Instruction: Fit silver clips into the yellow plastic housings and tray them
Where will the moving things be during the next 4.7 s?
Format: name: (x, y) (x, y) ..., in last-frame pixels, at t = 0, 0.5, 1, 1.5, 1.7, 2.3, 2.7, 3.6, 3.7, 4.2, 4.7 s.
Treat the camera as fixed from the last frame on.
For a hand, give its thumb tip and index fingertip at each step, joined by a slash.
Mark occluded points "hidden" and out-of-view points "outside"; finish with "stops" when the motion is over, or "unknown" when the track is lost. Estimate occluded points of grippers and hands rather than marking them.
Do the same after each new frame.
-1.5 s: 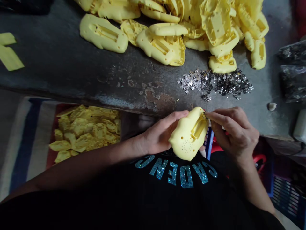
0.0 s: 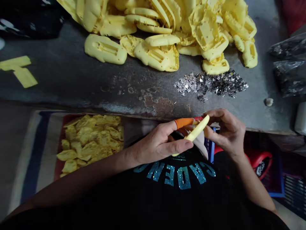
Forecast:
yellow plastic housing: (195, 132) (189, 135) (180, 122) (171, 108) (173, 110) (180, 117) (178, 116) (183, 126) (184, 127) (184, 129) (189, 130)
small silver clip: hidden hidden hidden hidden hidden (213, 106) (205, 108) (197, 121) (195, 123) (192, 122) hidden
left hand: (192, 142)/(198, 122) (181, 139)/(189, 110) unknown
right hand: (201, 127)/(204, 119) (194, 124)/(197, 119) (195, 119)/(192, 116) (207, 104)/(207, 104) (213, 108)/(213, 108) (216, 110)/(214, 107) (204, 107)/(205, 106) (199, 124)/(199, 123) (197, 126)/(195, 124) (196, 127)/(190, 126) (193, 129)/(194, 110)

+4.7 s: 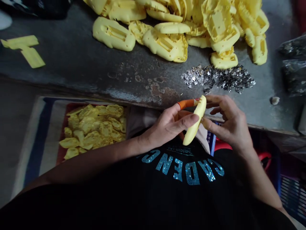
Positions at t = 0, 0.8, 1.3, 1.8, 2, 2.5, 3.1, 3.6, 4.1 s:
yellow plastic housing: (195, 121) (176, 105) (169, 94) (179, 103) (180, 103) (184, 107) (185, 111) (184, 110) (185, 114)
small silver clip: hidden hidden hidden (200, 89) (200, 89) (198, 94) (193, 100) (193, 99) hidden
left hand: (198, 114)/(201, 104) (172, 106)/(175, 96) (160, 82)/(174, 88) (173, 90)/(187, 96) (175, 90)/(189, 97) (176, 91)/(193, 98) (182, 92)/(196, 98) (177, 91)/(196, 99) (175, 94)/(200, 102)
right hand: (199, 120)/(202, 101) (202, 90)/(200, 88) (199, 85)/(199, 87) (202, 91)/(202, 92) (202, 91)/(201, 91) (200, 95)/(200, 93) (195, 101)/(194, 100) (200, 102)/(192, 100) (201, 114)/(187, 105)

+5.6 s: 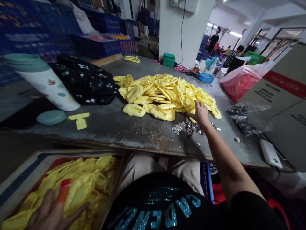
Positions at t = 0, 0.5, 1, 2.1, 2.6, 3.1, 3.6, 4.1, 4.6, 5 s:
yellow plastic housing: (191, 107) (172, 139) (174, 152) (175, 153) (174, 159) (176, 160) (177, 158) (180, 155) (171, 148) (163, 143)
small silver clip: hidden hidden (199, 145) (193, 144) (184, 148) (186, 149) hidden hidden hidden hidden
right hand: (184, 112)/(193, 102) (180, 154)/(177, 128) (201, 145)/(201, 145) (195, 147)/(193, 146) (188, 152)/(182, 147) (189, 155)/(183, 149) (185, 156)/(186, 150) (189, 159)/(190, 152) (177, 156)/(176, 156) (183, 147)/(184, 150)

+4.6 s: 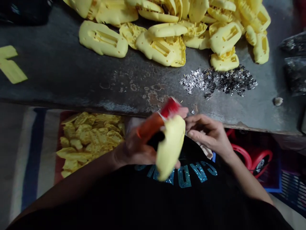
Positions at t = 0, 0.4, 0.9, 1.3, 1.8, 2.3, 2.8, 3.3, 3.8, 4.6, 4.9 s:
yellow plastic housing: (181, 129) (165, 121) (184, 127) (187, 131) (186, 131) (187, 130) (186, 132) (189, 134) (188, 133) (179, 117) (177, 111)
small silver clip: hidden hidden (199, 120) (196, 121) (195, 120) (193, 118) hidden hidden hidden hidden hidden
right hand: (188, 127)/(185, 124) (195, 111)/(196, 114) (201, 117)/(206, 123) (199, 122)/(202, 126) (196, 120)/(201, 125) (193, 122)/(195, 123) (200, 128)/(191, 124) (202, 129)/(195, 127) (193, 129)/(195, 111) (209, 102)/(207, 96) (207, 88)/(207, 89)

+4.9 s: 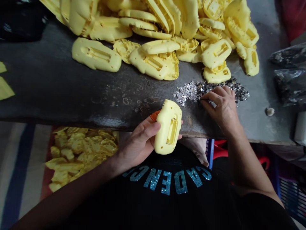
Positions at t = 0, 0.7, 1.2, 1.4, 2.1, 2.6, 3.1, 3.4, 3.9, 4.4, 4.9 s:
yellow plastic housing: (168, 127) (168, 128) (172, 137) (173, 139) (175, 138) (179, 141) (146, 142) hidden hidden hidden hidden
yellow plastic housing: (150, 63) (150, 63) (150, 63) (150, 63) (150, 63) (150, 63) (150, 63) (154, 67) (156, 96) (176, 140) (178, 131)
left hand: (163, 120)/(173, 114) (163, 119)/(175, 116) (165, 124)/(182, 125) (166, 124)/(184, 125) (168, 129)/(183, 123) (179, 166)/(176, 126) (144, 158)/(147, 138) (97, 163)/(83, 151) (121, 127)/(141, 119) (165, 134)/(186, 129) (167, 131)/(180, 114)
right hand: (200, 99)/(200, 100) (197, 120)/(194, 117) (188, 133)/(183, 132) (187, 134)/(178, 134) (189, 135)/(187, 127) (174, 145)/(181, 121) (150, 137)/(141, 118) (159, 83)/(163, 69) (168, 112)/(166, 86) (222, 116)/(220, 110) (225, 117)/(222, 116)

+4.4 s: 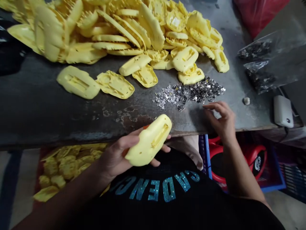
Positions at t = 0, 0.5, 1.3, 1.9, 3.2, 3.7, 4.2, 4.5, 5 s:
yellow plastic housing: (149, 141) (151, 131) (151, 130) (152, 132) (150, 147) (154, 147) stops
small silver clip: hidden hidden hidden (185, 114) (176, 127) (176, 127) (173, 126) (173, 126) hidden
left hand: (139, 137)/(165, 129) (141, 134)/(158, 116) (136, 123)/(163, 120) (141, 126)/(164, 121) (146, 134)/(169, 131) (146, 135)/(170, 132) (144, 134)/(170, 132) (146, 133)/(170, 127) (146, 134)/(172, 126)
right hand: (201, 112)/(199, 107) (206, 113)/(204, 112) (190, 119)/(189, 118) (185, 114)/(187, 113) (178, 130)/(175, 129) (178, 131)/(177, 130) (179, 130)/(169, 130) (179, 130)/(169, 129) (179, 128)/(169, 125)

